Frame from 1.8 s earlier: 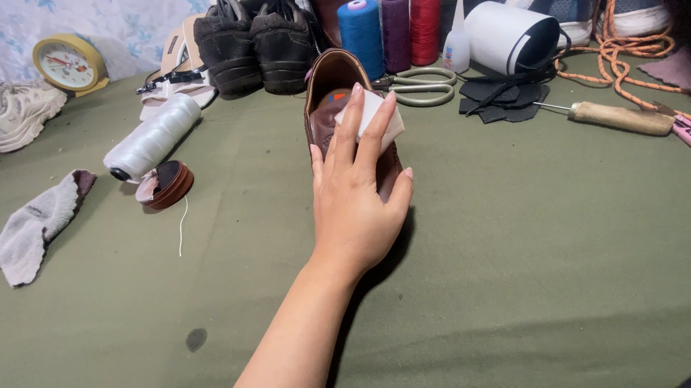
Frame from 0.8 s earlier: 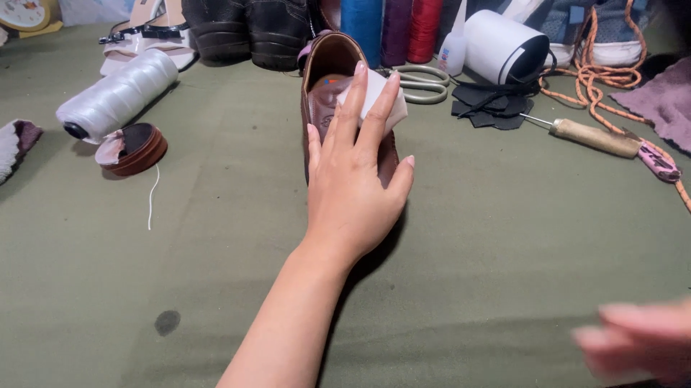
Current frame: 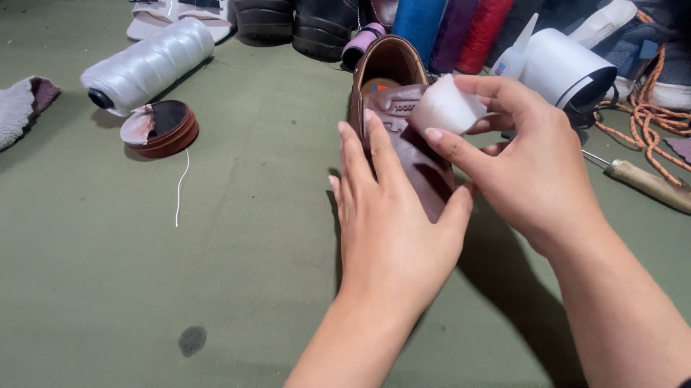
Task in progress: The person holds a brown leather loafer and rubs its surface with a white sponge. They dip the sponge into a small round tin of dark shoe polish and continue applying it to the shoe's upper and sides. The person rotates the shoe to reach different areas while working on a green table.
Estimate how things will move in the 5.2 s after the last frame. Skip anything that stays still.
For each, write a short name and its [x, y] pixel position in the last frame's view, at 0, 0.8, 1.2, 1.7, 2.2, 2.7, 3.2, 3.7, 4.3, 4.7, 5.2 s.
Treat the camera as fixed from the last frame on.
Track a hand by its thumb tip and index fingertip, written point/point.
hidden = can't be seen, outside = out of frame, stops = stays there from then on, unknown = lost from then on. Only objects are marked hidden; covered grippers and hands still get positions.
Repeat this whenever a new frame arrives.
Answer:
brown leather loafer: [410, 145] [399, 133] [398, 131] [397, 137] [388, 136] [385, 129] [381, 128] [381, 127] [380, 132] [384, 132] [390, 136]
white sponge: [445, 108] [447, 118] [439, 117] [435, 79] [421, 87] [420, 98] [418, 97] [417, 98] [419, 99] [423, 98] [426, 101]
left hand: [467, 190]/[365, 116] [479, 219]/[354, 137] [482, 217]/[354, 134] [478, 230]/[353, 137] [478, 217]/[353, 135] [465, 216]/[360, 139] [461, 211]/[358, 138] [459, 225]/[358, 142] [453, 229]/[359, 145] [464, 229]/[363, 141] [467, 228]/[367, 138]
right hand: [431, 139]/[453, 88] [433, 132]/[459, 98] [425, 130]/[449, 99] [423, 91]/[439, 59] [403, 104]/[424, 73] [402, 117]/[425, 85] [399, 114]/[423, 83] [398, 114]/[423, 81] [401, 118]/[426, 81] [404, 117]/[432, 83] [411, 124]/[434, 82]

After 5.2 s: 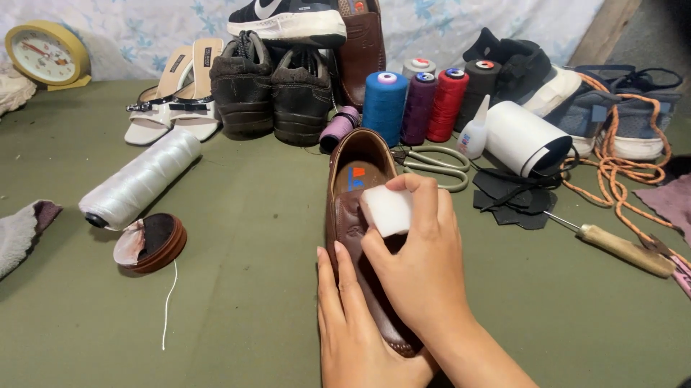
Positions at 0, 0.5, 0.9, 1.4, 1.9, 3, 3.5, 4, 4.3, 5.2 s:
brown leather loafer: [358, 239] [371, 241] [374, 241] [376, 241] [377, 240] [373, 244] [373, 241] [372, 239] [382, 231] [382, 222]
white sponge: [387, 210] [413, 207] [426, 201] [433, 212] [437, 218] [367, 175] [357, 175] [365, 162] [370, 161] [416, 175]
left hand: [442, 326]/[336, 246] [455, 324]/[334, 246] [450, 332]/[335, 248] [452, 337]/[337, 249] [453, 333]/[337, 247] [456, 335]/[335, 249] [452, 332]/[336, 249] [447, 308]/[336, 244] [436, 251]/[320, 226] [417, 247]/[334, 220]
right hand: [375, 232]/[392, 192] [391, 218]/[422, 191] [409, 213]/[440, 187] [419, 220]/[447, 201] [431, 227]/[450, 207] [341, 186]/[350, 163] [343, 173]/[346, 174] [363, 142]/[364, 163] [366, 139]/[371, 162] [425, 165]/[414, 162]

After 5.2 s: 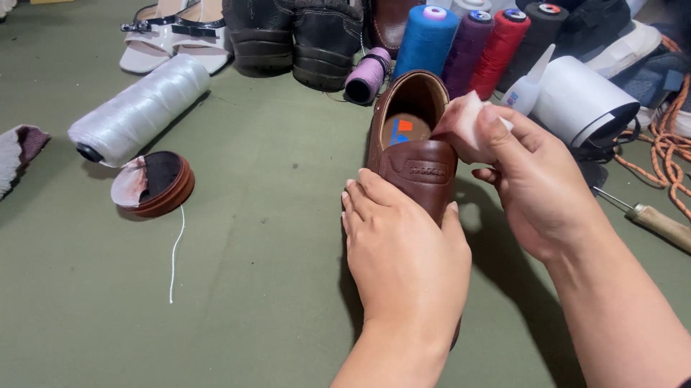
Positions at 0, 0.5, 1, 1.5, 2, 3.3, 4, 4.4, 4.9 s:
white sponge: [466, 127] [408, 118] [459, 124] [459, 136] [462, 107] [411, 128] [405, 116] [397, 120] [428, 96]
right hand: [485, 113]/[464, 112] [391, 108]/[392, 109] [449, 113]/[457, 113] [440, 148]/[431, 142] [461, 99]/[443, 102] [401, 151]/[415, 149] [375, 129]/[406, 150] [381, 141]/[409, 155] [398, 111]/[414, 83]

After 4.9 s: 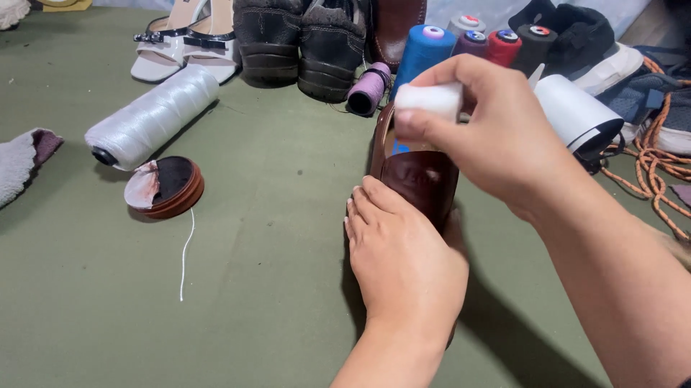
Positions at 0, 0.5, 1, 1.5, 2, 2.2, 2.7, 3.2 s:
white sponge: [428, 108] [402, 144] [395, 146] [399, 143] [488, 168] [482, 166] [491, 158] [519, 172]
right hand: [400, 121]/[415, 96] [398, 161]/[395, 143] [403, 157]/[394, 150] [404, 157]/[399, 144] [466, 168]/[475, 155] [455, 165]/[474, 152] [459, 155]/[479, 144] [495, 169]/[518, 160]

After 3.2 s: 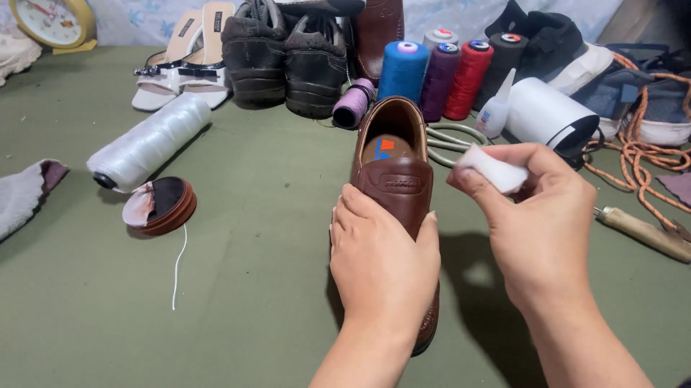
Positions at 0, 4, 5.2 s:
white sponge: [488, 171] [504, 228] [413, 207]
grey-green handled scissors: [453, 141] outside hidden
left hand: [430, 218]/[347, 189] [374, 201]/[361, 203] [200, 224]/[80, 207]
right hand: [458, 169]/[479, 160] [631, 205]/[632, 155] [398, 234]/[422, 186]

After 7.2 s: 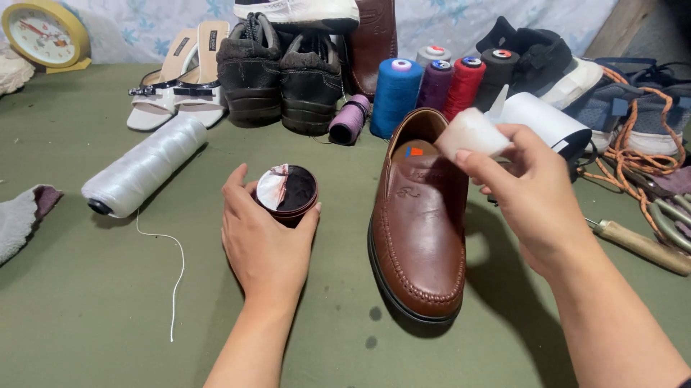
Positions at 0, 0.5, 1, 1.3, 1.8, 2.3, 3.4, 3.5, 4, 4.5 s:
white sponge: [471, 136] [414, 126] [381, 160] [383, 166] [534, 134] [535, 206] [474, 193] [471, 193] [483, 204] [483, 205]
round tin of shoe polish: [287, 193] [323, 164] [338, 169] [344, 180] [259, 146] [241, 167] stops
left hand: [316, 209]/[244, 170] [350, 193]/[264, 112] [377, 206]/[297, 118] [378, 214]/[304, 136] [292, 164]/[214, 126] [383, 209]/[307, 174] [359, 195]/[365, 203] [370, 203]/[365, 201] [374, 212]/[367, 203] [372, 218]/[364, 204]
right hand: [463, 158]/[472, 143] [412, 160]/[444, 114] [388, 196]/[403, 151] [389, 202]/[404, 162] [538, 155]/[572, 130] [549, 215]/[563, 200] [502, 200]/[472, 196] [498, 202]/[485, 190] [514, 211]/[490, 203] [505, 215]/[503, 196]

